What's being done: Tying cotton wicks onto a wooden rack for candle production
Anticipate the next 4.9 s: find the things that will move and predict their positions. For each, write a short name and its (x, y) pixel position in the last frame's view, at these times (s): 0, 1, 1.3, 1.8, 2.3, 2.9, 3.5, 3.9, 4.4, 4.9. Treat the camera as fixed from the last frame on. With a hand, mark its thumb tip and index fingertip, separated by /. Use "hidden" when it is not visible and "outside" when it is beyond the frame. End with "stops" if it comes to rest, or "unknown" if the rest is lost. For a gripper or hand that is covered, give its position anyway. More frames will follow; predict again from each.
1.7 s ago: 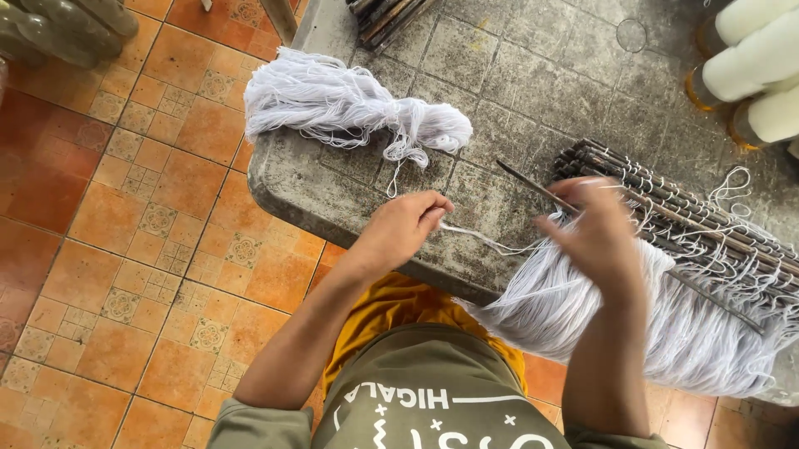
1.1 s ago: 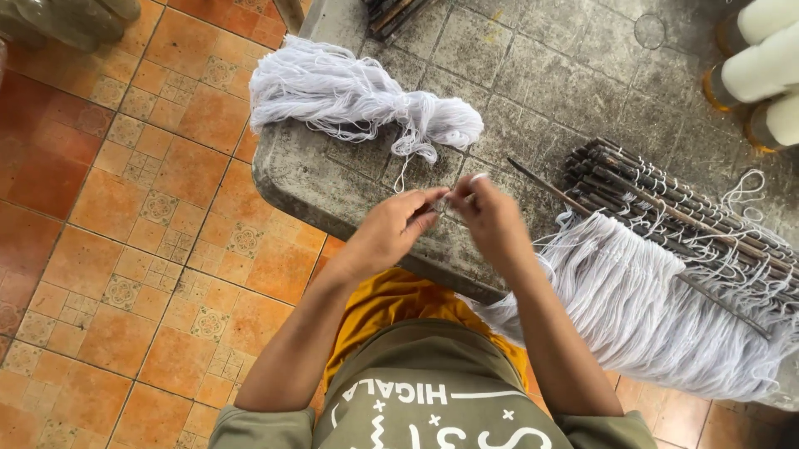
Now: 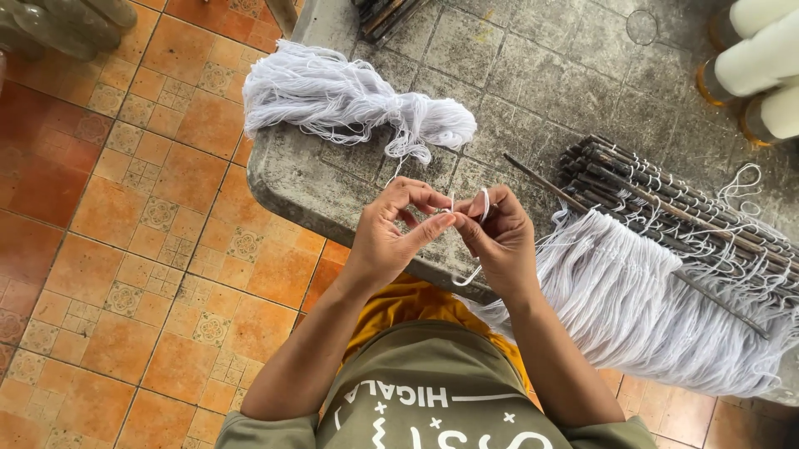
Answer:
looped white cotton wicks: (454, 212) (464, 180) (457, 224) (446, 257) (451, 220) (485, 265) (502, 229) (501, 219) (495, 221) (482, 220)
left hand: (449, 217)/(446, 202) (333, 189)/(338, 190) (448, 231)/(444, 227) (409, 215)/(411, 220) (432, 225)/(436, 233) (484, 256)/(487, 248) (508, 237)/(497, 229) (500, 215)/(501, 215) (498, 221)/(500, 221) (463, 204)/(462, 210)
right hand: (452, 216)/(474, 214) (605, 172)/(612, 189) (447, 241)/(449, 228) (484, 206)/(484, 200) (438, 224)/(440, 216) (494, 266)/(498, 246) (495, 221)/(503, 208) (506, 220)/(499, 224) (507, 213)/(490, 220) (499, 214)/(488, 227)

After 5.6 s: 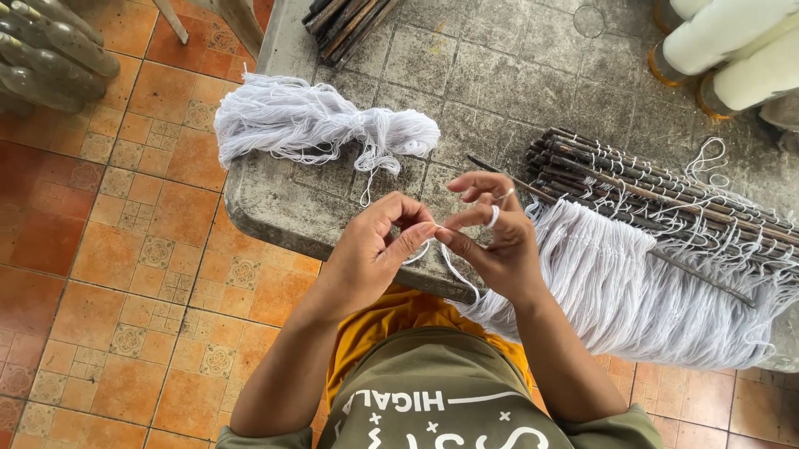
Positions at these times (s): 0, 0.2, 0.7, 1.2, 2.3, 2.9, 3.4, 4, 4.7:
looped white cotton wicks: (439, 239) (448, 225) (457, 227) (475, 213) (445, 236) (439, 231) (562, 297) (581, 215) (600, 236)
white cotton wick strand: hidden hidden hidden hidden hidden (415, 175) (456, 266) (498, 272) (459, 206)
left hand: (432, 222)/(432, 232) (433, 235)/(435, 242) (449, 210)/(444, 211) (463, 230)/(453, 232) (394, 152)/(404, 134) (395, 149)/(404, 142) (419, 162)/(421, 144) (446, 217)/(441, 176) (357, 207)/(357, 196)
right hand: (436, 229)/(441, 223) (456, 216)/(462, 223) (452, 253)/(457, 250) (527, 195)/(470, 162) (444, 179)/(444, 171) (426, 196)/(434, 195) (546, 338)/(543, 335) (540, 229)/(543, 225) (608, 201)/(623, 189)

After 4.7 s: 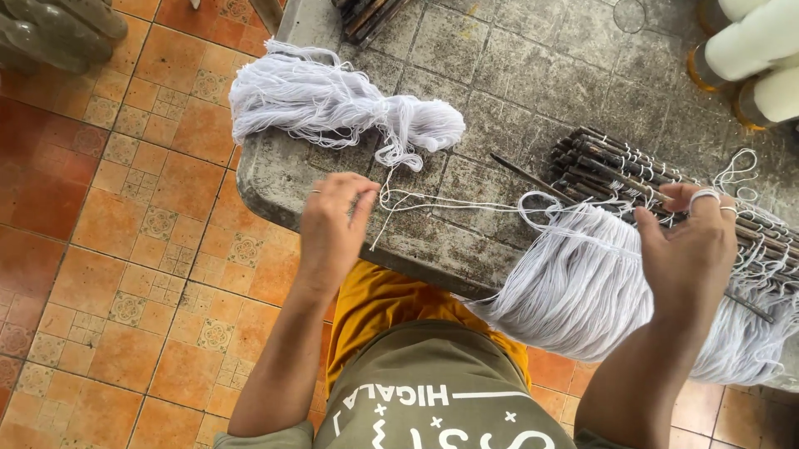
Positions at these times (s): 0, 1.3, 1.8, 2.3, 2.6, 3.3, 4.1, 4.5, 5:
looped white cotton wicks: (624, 247) (527, 202) (529, 209) (507, 221) (478, 202) (482, 206) (674, 214) (592, 204) (512, 198)
white cotton wick strand: (481, 206) (457, 206) (461, 236) (431, 217) (435, 217) (446, 228) (461, 178) (449, 266) (461, 214)
left hand: (375, 200)/(375, 188) (408, 222)/(414, 213) (408, 222)/(407, 217) (431, 225)/(416, 220) (429, 219)/(415, 218) (424, 197)/(429, 170) (301, 178)/(295, 168) (403, 185)/(402, 180) (449, 227)/(448, 228)
right hand: (637, 212)/(655, 200) (497, 227)/(506, 226) (495, 244)/(506, 237) (436, 206)/(439, 204) (439, 207)/(444, 202) (430, 221)/(445, 212) (628, 176)/(642, 191) (530, 209)/(540, 203) (470, 207)/(473, 200)

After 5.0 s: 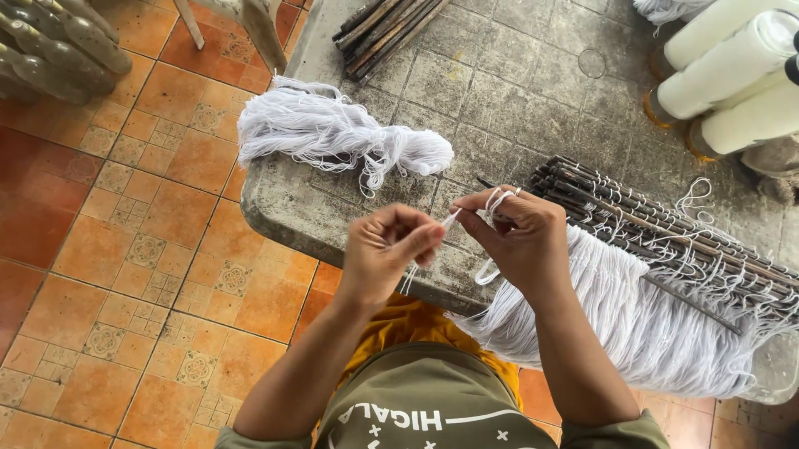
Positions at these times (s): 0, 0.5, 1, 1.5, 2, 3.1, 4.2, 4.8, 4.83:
looped white cotton wicks: (494, 206) (525, 231) (515, 228) (520, 216) (516, 214) (497, 219) (501, 210) (490, 235) (494, 232)
white cotton wick strand: (449, 221) (435, 262) (432, 276) (472, 219) (464, 220) (453, 217) hidden hidden hidden
left hand: (440, 232)/(438, 234) (457, 237)/(455, 231) (471, 228)/(481, 207) (480, 239)/(464, 221) (461, 212)/(458, 218) (434, 198)/(438, 211) (486, 223)/(476, 226) (457, 224)/(457, 249) (444, 219)/(443, 243)
right hand: (458, 215)/(460, 209) (477, 253)/(478, 243) (463, 239)/(466, 227) (465, 216)/(472, 207) (466, 224)/(473, 219) (469, 223)/(465, 223) (534, 193)/(492, 168) (563, 192)/(565, 205) (586, 194)/(587, 195)

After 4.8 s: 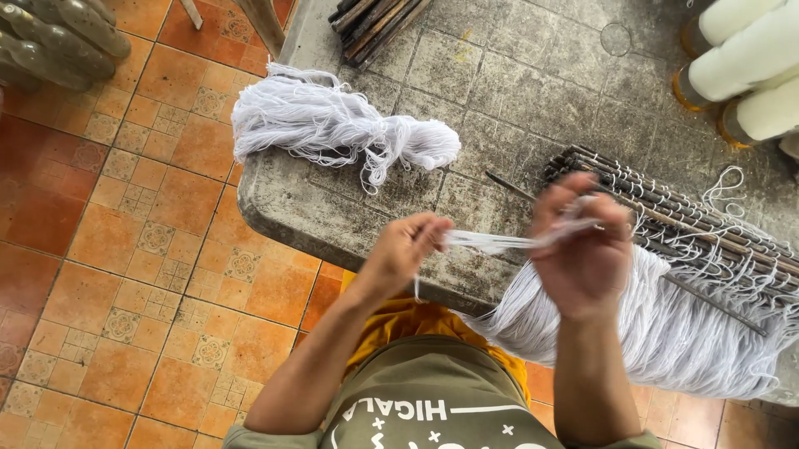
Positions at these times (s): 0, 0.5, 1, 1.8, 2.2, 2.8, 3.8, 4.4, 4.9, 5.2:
looped white cotton wicks: (499, 241) (481, 248) (472, 228) (470, 216) (477, 250) (648, 348) (527, 265) (502, 264) (591, 211) (656, 217)
white cotton wick strand: hidden hidden hidden hidden (452, 176) (491, 321) (414, 231) (391, 233) (480, 217) (451, 202)
left hand: (445, 224)/(445, 248) (395, 171)/(408, 167) (394, 167)/(402, 169) (394, 166)/(400, 169) (397, 167)/(400, 158) (469, 200)/(491, 188) (381, 211)/(376, 203) (377, 233)/(366, 231) (420, 247)/(435, 256) (306, 203)/(304, 202)
right hand: (603, 203)/(603, 205) (535, 184)/(502, 202) (443, 163)/(446, 159) (445, 156)/(443, 159) (491, 199)/(494, 202) (555, 304)/(573, 305) (430, 247)/(432, 234) (396, 250)/(396, 228) (533, 187)/(546, 187) (614, 196)/(625, 199)

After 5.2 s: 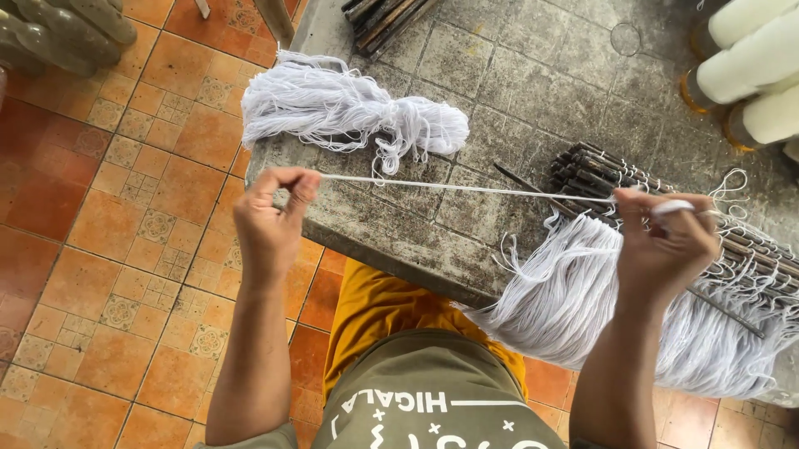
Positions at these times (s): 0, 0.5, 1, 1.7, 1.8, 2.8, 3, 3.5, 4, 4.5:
looped white cotton wicks: (668, 208) (496, 215) (545, 233) (530, 215) (527, 214) (523, 217) (521, 199) (485, 233) (527, 209) (519, 221)
white cotton wick strand: (464, 188) (451, 222) (459, 243) (493, 215) (496, 217) (472, 213) (487, 215) (465, 228) (495, 220) (471, 236)
left hand: (320, 184)/(318, 183) (436, 229)/(434, 231) (475, 243)/(478, 233) (488, 211)/(484, 215) (488, 208)/(487, 211) (453, 193)/(454, 208) (478, 219)/(474, 226) (478, 206)/(474, 204) (507, 225)/(501, 213) (481, 242)/(474, 239)
right hand: (626, 187)/(637, 190) (457, 225)/(457, 220) (485, 258)/(491, 244) (490, 226)/(496, 222) (493, 227)/(498, 224) (495, 221)/(490, 226) (504, 223)/(480, 205) (478, 257)/(477, 265) (579, 210)/(508, 171) (577, 200)/(530, 182)

